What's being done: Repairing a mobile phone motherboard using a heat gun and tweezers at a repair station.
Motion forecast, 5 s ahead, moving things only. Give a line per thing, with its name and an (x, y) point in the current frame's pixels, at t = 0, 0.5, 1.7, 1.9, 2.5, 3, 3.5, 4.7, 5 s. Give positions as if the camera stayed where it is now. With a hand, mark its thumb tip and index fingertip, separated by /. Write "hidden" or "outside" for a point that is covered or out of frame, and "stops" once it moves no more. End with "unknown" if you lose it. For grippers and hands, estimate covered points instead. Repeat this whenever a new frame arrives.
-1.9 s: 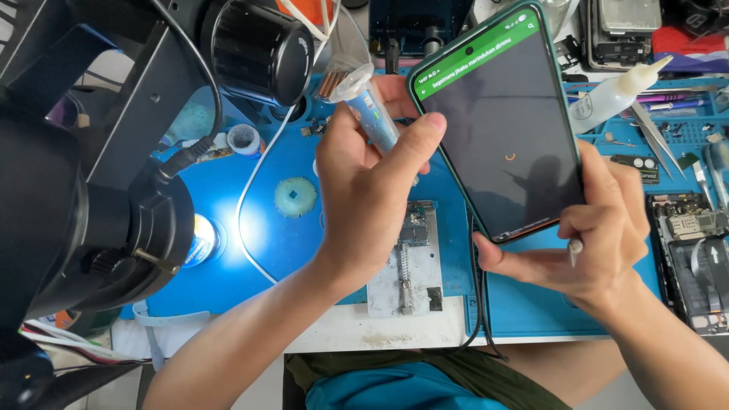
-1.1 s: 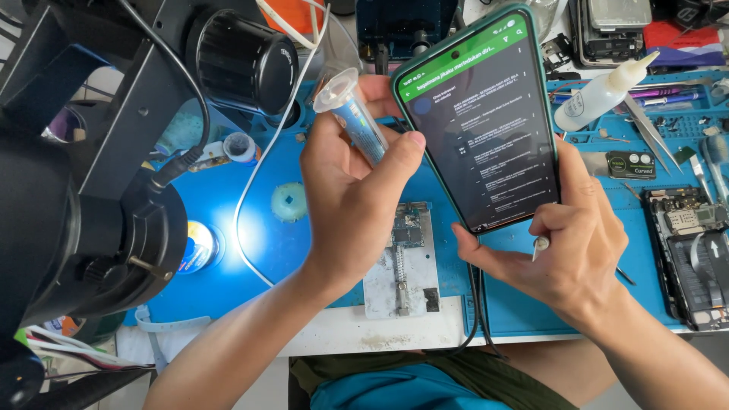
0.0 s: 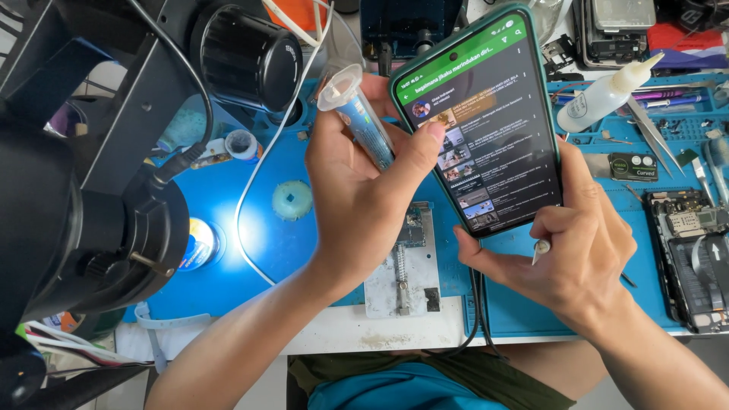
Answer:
smartphone in green case: (478, 121) (469, 124) (460, 138) (463, 135) (464, 140) stops
flux syringe with yellow and blue label: (363, 121) (349, 126) (345, 121) (346, 122) (344, 128) (361, 140) stops
white-handled craft knife: (540, 249) (533, 248) (518, 258) (521, 256) (521, 261) stops
left hand: (432, 129)/(398, 102) (408, 142)/(385, 93) (410, 129)/(379, 108) (407, 133)/(381, 103) (393, 137)/(377, 105) (435, 168)/(376, 95) (423, 154)/(381, 112) (406, 144)/(377, 102) (426, 165)/(374, 108)
right hand: (455, 224)/(550, 231) (449, 222)/(543, 234) (443, 226)/(529, 240) (445, 225)/(532, 239) (446, 229)/(533, 242) (445, 235)/(535, 247) (442, 240)/(532, 252) stops

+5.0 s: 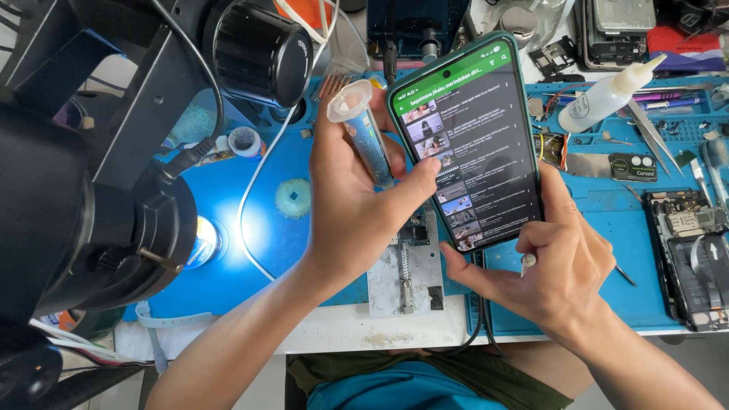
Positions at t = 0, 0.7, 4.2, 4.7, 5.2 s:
flux syringe with yellow and blue label: (366, 137) (360, 138) (350, 164) stops
left hand: (434, 162)/(384, 104) (422, 152)/(382, 110) (387, 181)/(379, 137) (386, 180)/(378, 137) (377, 179)/(379, 141)

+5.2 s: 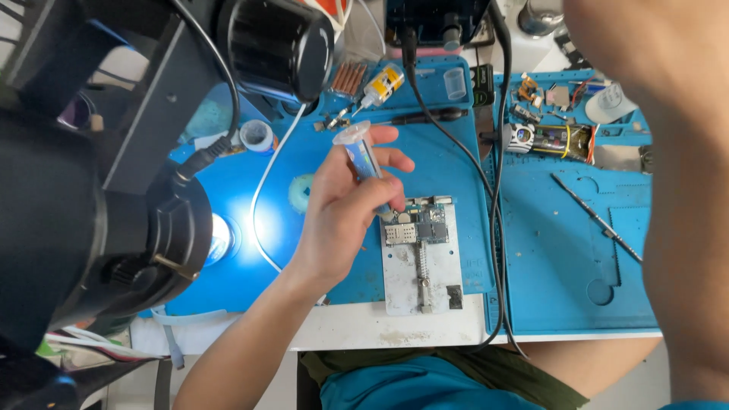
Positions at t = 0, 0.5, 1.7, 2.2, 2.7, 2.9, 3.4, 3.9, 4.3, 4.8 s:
flux syringe with yellow and blue label: (363, 162) (370, 159) (356, 162) (355, 156) (358, 157) (357, 155) (350, 152) (347, 156) (331, 152) (346, 156)
white-handled craft knife: hidden (540, 234) (550, 244) (550, 244) (550, 244) (550, 244) (543, 238) (543, 234) (560, 244) (562, 237)
left hand: (393, 178)/(394, 137) (379, 169)/(398, 134) (374, 177)/(346, 112) (374, 175)/(335, 103) (376, 177)/(337, 105) (375, 177)/(338, 107) (368, 174)/(332, 107) (365, 169)/(341, 115) (342, 160)/(324, 130) (358, 167)/(345, 121)
right hand: outside/(583, 21) (546, 259)/(549, 231) outside unknown

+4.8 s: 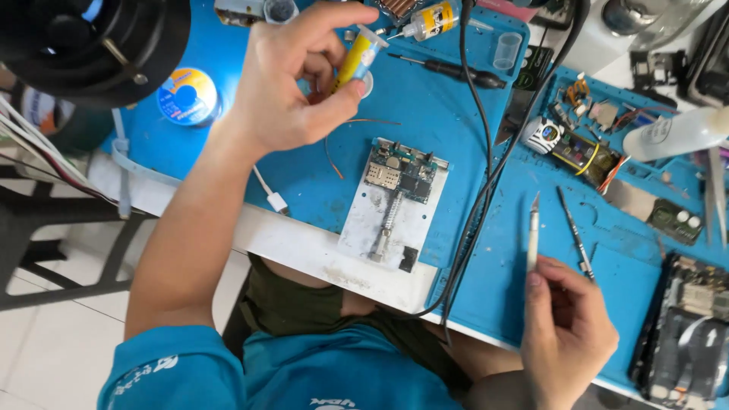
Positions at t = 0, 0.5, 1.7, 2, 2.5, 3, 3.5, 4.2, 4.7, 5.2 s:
flux syringe with yellow and blue label: (358, 61) (344, 76) (435, 122) (456, 151) (462, 144) (427, 174) (394, 65) (401, 56) stops
white-handled craft knife: (533, 244) (541, 241) (642, 192) stops
copper desoldering wick strip: (330, 134) (330, 134) (330, 134) (330, 134) (330, 134) (330, 134) (330, 134) hidden hidden (435, 153)
left hand: (365, 82)/(370, 18) (362, 79)/(357, 22) (449, 147)/(431, 79) (402, 104)/(413, 85) (413, 125)/(431, 93) (414, 167)/(430, 135) (401, 85)/(397, 49) (385, 101)/(382, 31) (360, 124)/(397, 115) (431, 161)/(441, 125)
right hand: (537, 273)/(545, 267) (540, 272)/(551, 273) (430, 178)/(451, 107) (460, 178)/(459, 125) (482, 159)/(491, 101) (467, 162)/(439, 137) (537, 136)/(523, 124) (547, 134)/(539, 122) (532, 138)/(521, 126) (442, 178)/(435, 163)

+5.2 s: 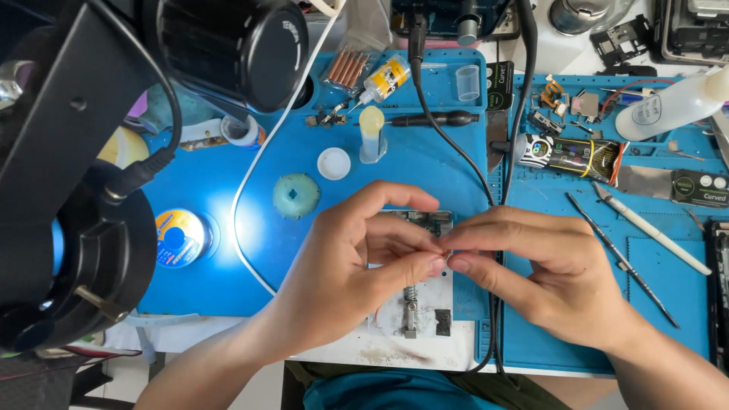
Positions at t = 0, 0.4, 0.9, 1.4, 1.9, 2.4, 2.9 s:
copper desoldering wick strip: (444, 253) (446, 254) (452, 254) (445, 253) (463, 227) (478, 222) (630, 318)
left hand: (443, 262)/(439, 213) (441, 268)/(438, 216) (434, 262)/(440, 220) (430, 259)/(428, 224) (414, 259)/(399, 245) (409, 263)/(390, 253) (406, 256)/(398, 244)
right hand: (458, 263)/(445, 248) (461, 251)/(449, 246) (466, 248)/(461, 252) (464, 243)/(464, 249) (517, 192)/(520, 203) (557, 176)/(555, 180) (625, 195)/(618, 180)

